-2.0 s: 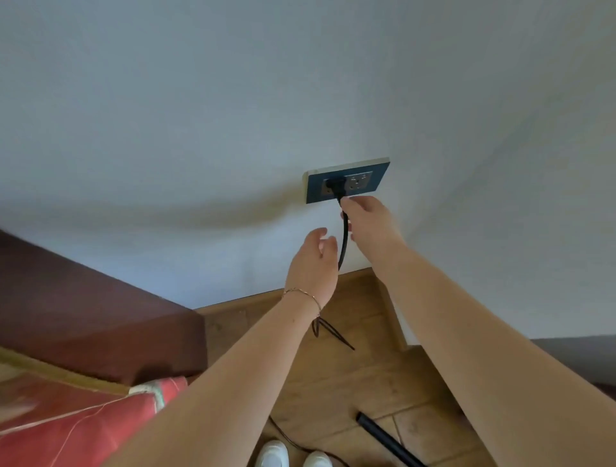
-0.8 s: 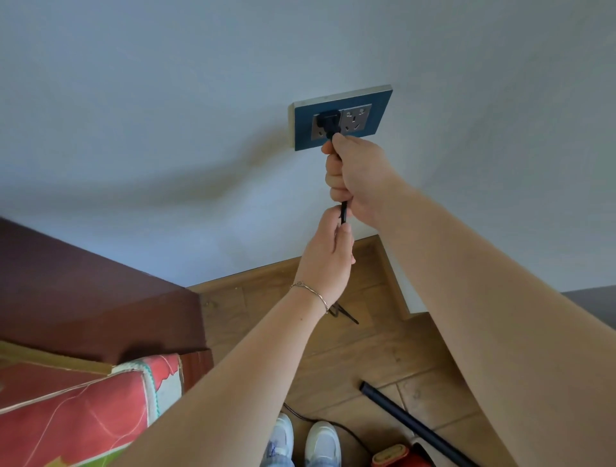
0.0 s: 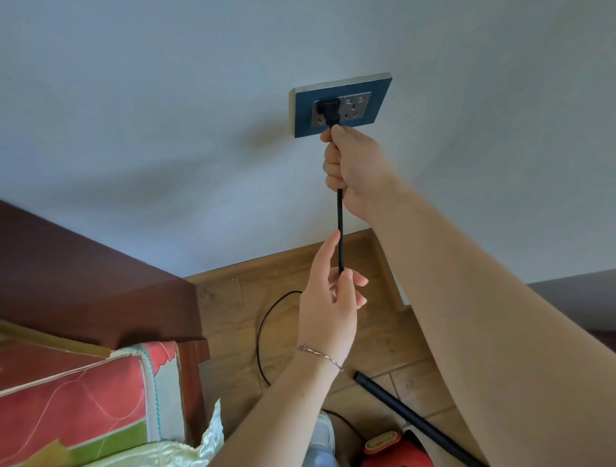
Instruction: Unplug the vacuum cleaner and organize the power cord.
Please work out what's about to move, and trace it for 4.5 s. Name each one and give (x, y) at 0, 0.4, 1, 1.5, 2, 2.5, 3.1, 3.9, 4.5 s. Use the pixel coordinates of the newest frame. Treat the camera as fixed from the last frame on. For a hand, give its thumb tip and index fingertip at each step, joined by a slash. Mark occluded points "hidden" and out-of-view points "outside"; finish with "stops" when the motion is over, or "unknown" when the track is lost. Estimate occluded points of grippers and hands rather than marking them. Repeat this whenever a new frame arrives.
black power cord with plug: (340, 217) (340, 223) (357, 267) (395, 323) (393, 448) (366, 422) (310, 357) (298, 357) (403, 431)
left hand: (348, 266)/(343, 228) (349, 269)/(343, 233) (359, 313)/(363, 281) (379, 364)/(397, 341) (365, 462)/(376, 444) (354, 430)/(359, 436) (294, 362)/(294, 359) (284, 361)/(286, 360) (377, 443)/(390, 447)
right hand: (337, 139)/(325, 144) (335, 141)/(327, 145) (347, 188)/(337, 195) (397, 241)/(384, 249) (417, 372)/(403, 379) (374, 365)/(366, 361) (323, 322)/(318, 319) (318, 332)/(315, 333) (431, 416)/(409, 412)

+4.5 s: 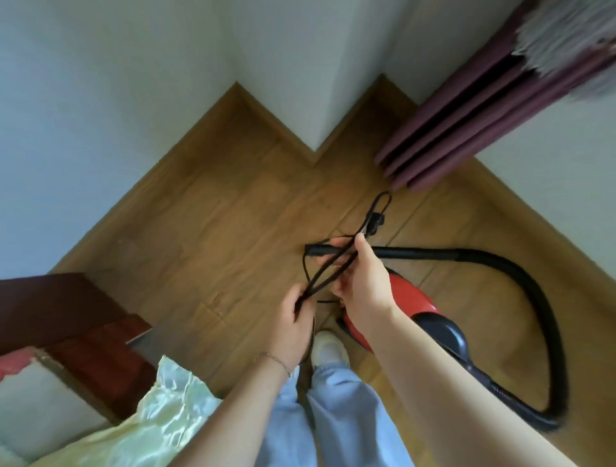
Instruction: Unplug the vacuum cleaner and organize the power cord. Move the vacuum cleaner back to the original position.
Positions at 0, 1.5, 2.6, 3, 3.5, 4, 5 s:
black power cord with plug: (332, 268) (459, 364) (442, 350) (434, 345) (421, 342) (418, 340) (459, 386)
red and black vacuum cleaner: (409, 313) (409, 313) (409, 313) (409, 313) (400, 330) (403, 330) (421, 359)
black vacuum hose with wand: (462, 255) (462, 255) (462, 255) (462, 255) (462, 255) (456, 256) (538, 284)
left hand: (311, 297)/(325, 292) (455, 355)/(454, 348) (436, 346)/(433, 338) (428, 339)/(425, 331) (381, 263)/(378, 266) (360, 254)/(368, 241) (446, 288)/(438, 271)
right hand: (355, 235)/(329, 246) (475, 371)/(473, 370) (457, 362)/(446, 354) (451, 349)/(442, 343) (455, 356)/(439, 339) (456, 354)/(438, 338) (509, 406)/(493, 391)

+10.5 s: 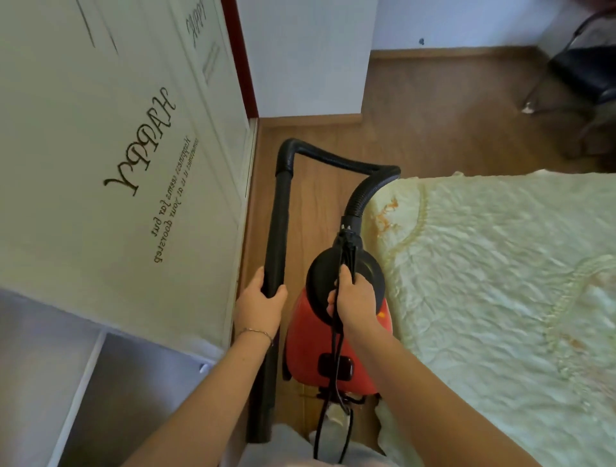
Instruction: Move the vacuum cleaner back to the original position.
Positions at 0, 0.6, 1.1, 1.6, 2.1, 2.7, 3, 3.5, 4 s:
black power cord with plug: (338, 323) (328, 165) (343, 98) (378, 55) (401, 26) (433, 9) outside outside outside
red and black vacuum cleaner: (337, 323) (326, 166) (346, 99) (382, 55) (399, 27) (431, 11) outside outside outside
black vacuum hose with wand: (284, 175) (302, 64) (344, 15) outside outside outside outside outside outside
left hand: (283, 283)/(267, 264) (299, 138)/(291, 130) (332, 75)/(330, 68) (370, 37)/(371, 35) (396, 10)/(397, 9) outside outside outside outside
right hand: (344, 267)/(334, 281) (336, 133)/(327, 142) (356, 76)/(348, 81) (392, 36)/(384, 40) (415, 12)/(407, 15) outside outside outside outside

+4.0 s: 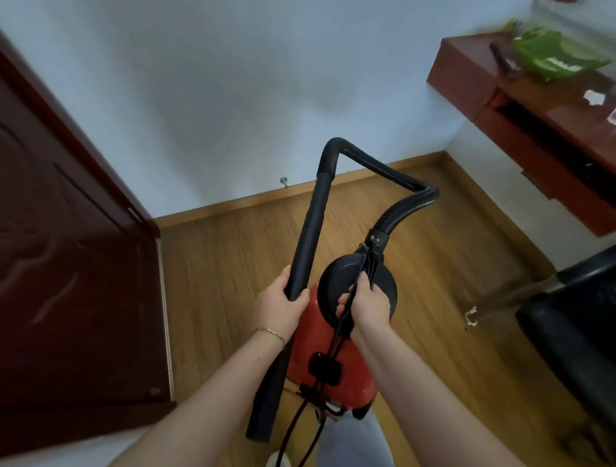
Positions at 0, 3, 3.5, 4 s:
black power cord with plug: (344, 325) (289, 191) stops
red and black vacuum cleaner: (342, 335) (288, 196) stops
black vacuum hose with wand: (325, 175) (313, 171) stops
left hand: (308, 284)/(294, 258) (275, 188)/(277, 180) stops
right hand: (363, 274)/(348, 289) (290, 188)/(291, 187) stops

